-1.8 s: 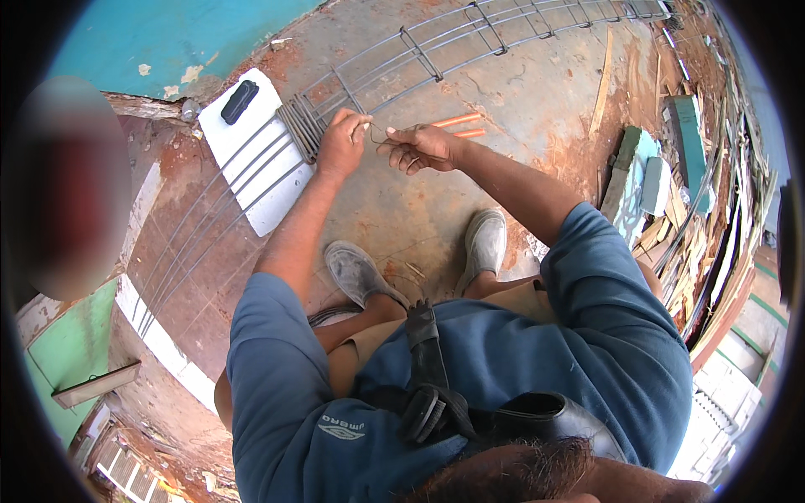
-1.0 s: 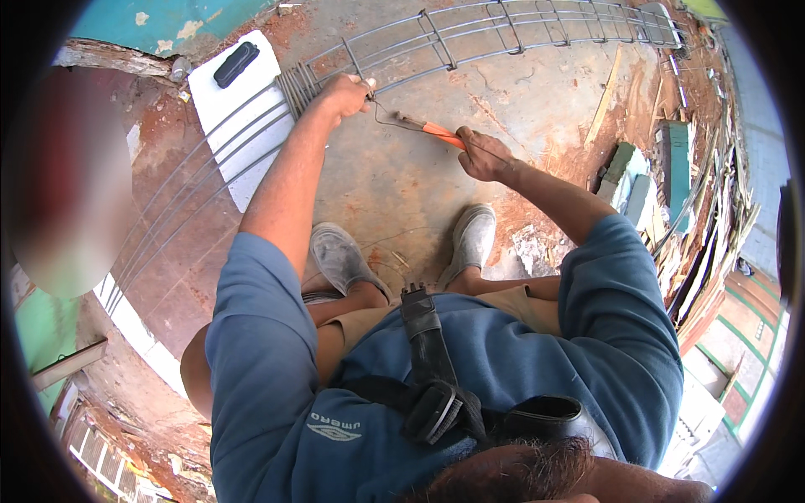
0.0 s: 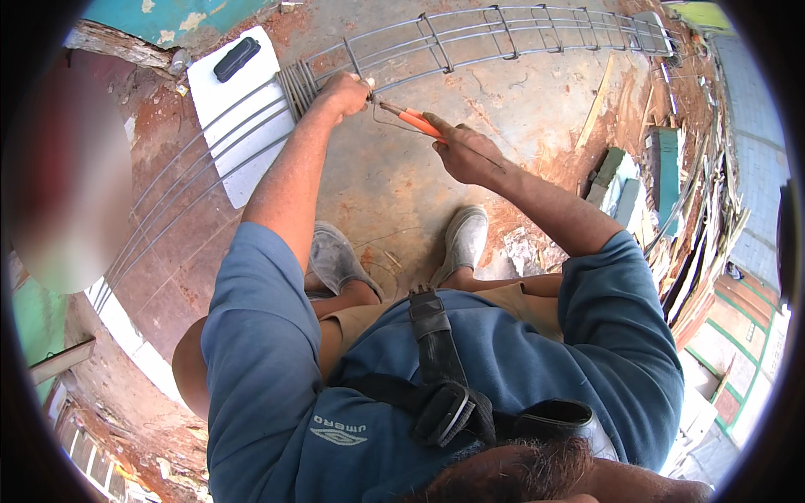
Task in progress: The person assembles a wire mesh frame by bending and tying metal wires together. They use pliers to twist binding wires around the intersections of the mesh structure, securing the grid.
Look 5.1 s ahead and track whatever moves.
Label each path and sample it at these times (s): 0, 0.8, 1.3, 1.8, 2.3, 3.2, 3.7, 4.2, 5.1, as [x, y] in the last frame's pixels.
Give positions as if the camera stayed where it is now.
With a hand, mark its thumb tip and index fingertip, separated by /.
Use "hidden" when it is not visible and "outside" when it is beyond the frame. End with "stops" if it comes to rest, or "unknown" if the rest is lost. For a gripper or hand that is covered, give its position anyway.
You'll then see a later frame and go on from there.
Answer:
orange-handled pliers: [416, 121] [404, 148] [414, 124] [410, 136] [406, 129] [408, 133] [411, 127] [409, 131] [411, 123]
thin binding wire: [419, 132] [399, 110] [402, 103] [396, 146] [446, 125] [451, 124] [436, 117] [393, 106] [386, 130]
right hand: [440, 145]/[432, 114] [406, 164]/[405, 179] [428, 148]/[442, 137] [415, 160]/[420, 158] [415, 148]/[417, 144] [406, 141]/[416, 161] [417, 150]/[434, 140] [410, 139]/[428, 162] [418, 142]/[434, 134]

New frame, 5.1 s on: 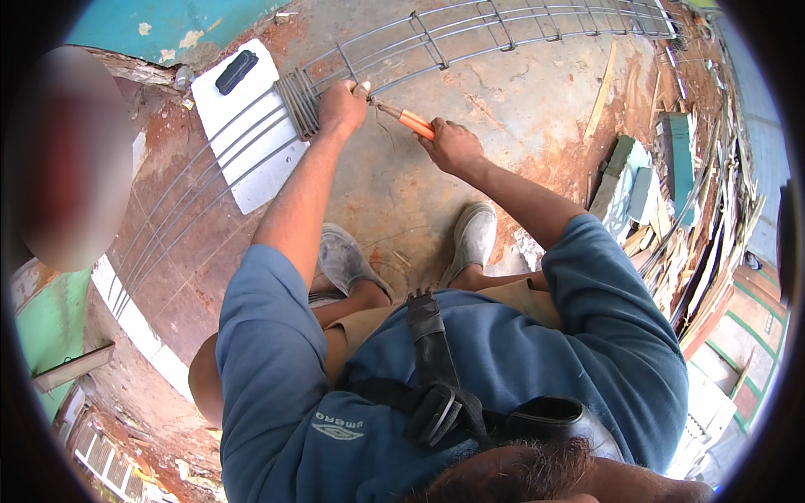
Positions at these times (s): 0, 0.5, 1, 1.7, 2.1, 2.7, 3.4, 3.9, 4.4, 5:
orange-handled pliers: [413, 122] [407, 124] [475, 151] [456, 139] stops
thin binding wire: [386, 131] [412, 171] [410, 181] outside [437, 31] [405, 95] [386, 94] [379, 104] [369, 95] [387, 143]
left hand: [365, 89]/[356, 93] [384, 121]/[389, 122] [391, 75]/[405, 76] outside [378, 30]/[382, 36] [358, 21]/[364, 23] [342, 42]/[342, 41] [336, 49]/[338, 54] [334, 66]/[339, 51] [321, 62]/[324, 63]
right hand: [419, 140]/[436, 131] [418, 143]/[429, 140] [430, 113]/[424, 115] outside [448, 45]/[435, 60] [402, 68]/[388, 74] [379, 95]/[386, 95] [366, 102]/[373, 96] [370, 93]/[365, 98] [357, 84]/[350, 91]

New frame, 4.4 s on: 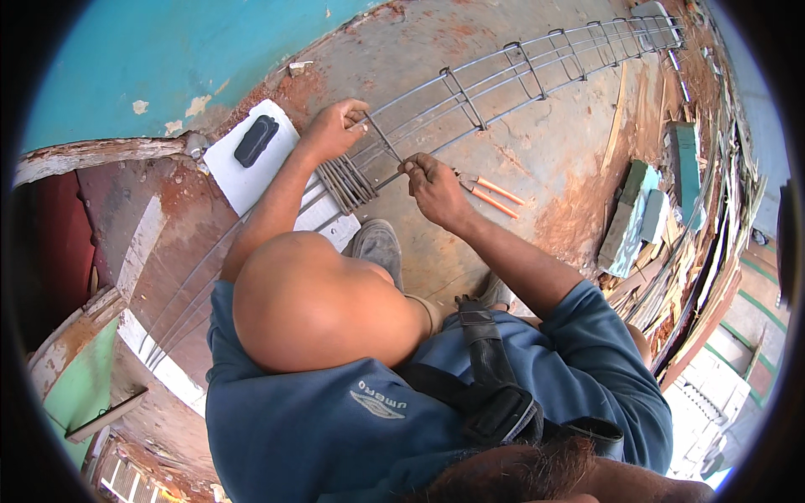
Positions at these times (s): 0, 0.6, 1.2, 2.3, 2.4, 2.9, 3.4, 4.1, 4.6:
thin binding wire: [409, 166] [431, 216] [381, 137] [376, 113] [375, 113] [379, 114] [378, 114] [370, 101] [364, 101]
left hand: [365, 129]/[367, 108] [351, 124]/[352, 121] [365, 108]/[359, 120] [368, 110]/[364, 119] [368, 111]/[363, 118] [368, 108]/[363, 116] [370, 107]/[363, 116] [376, 116]/[366, 117] [374, 114]/[367, 119]
right hand: [411, 165]/[405, 167] [395, 154]/[387, 159] [390, 146]/[388, 150] [388, 102]/[387, 102] [385, 103]/[382, 103] [394, 121]/[390, 112] [393, 120]/[392, 115] [374, 89]/[377, 85] [371, 93]/[368, 88]

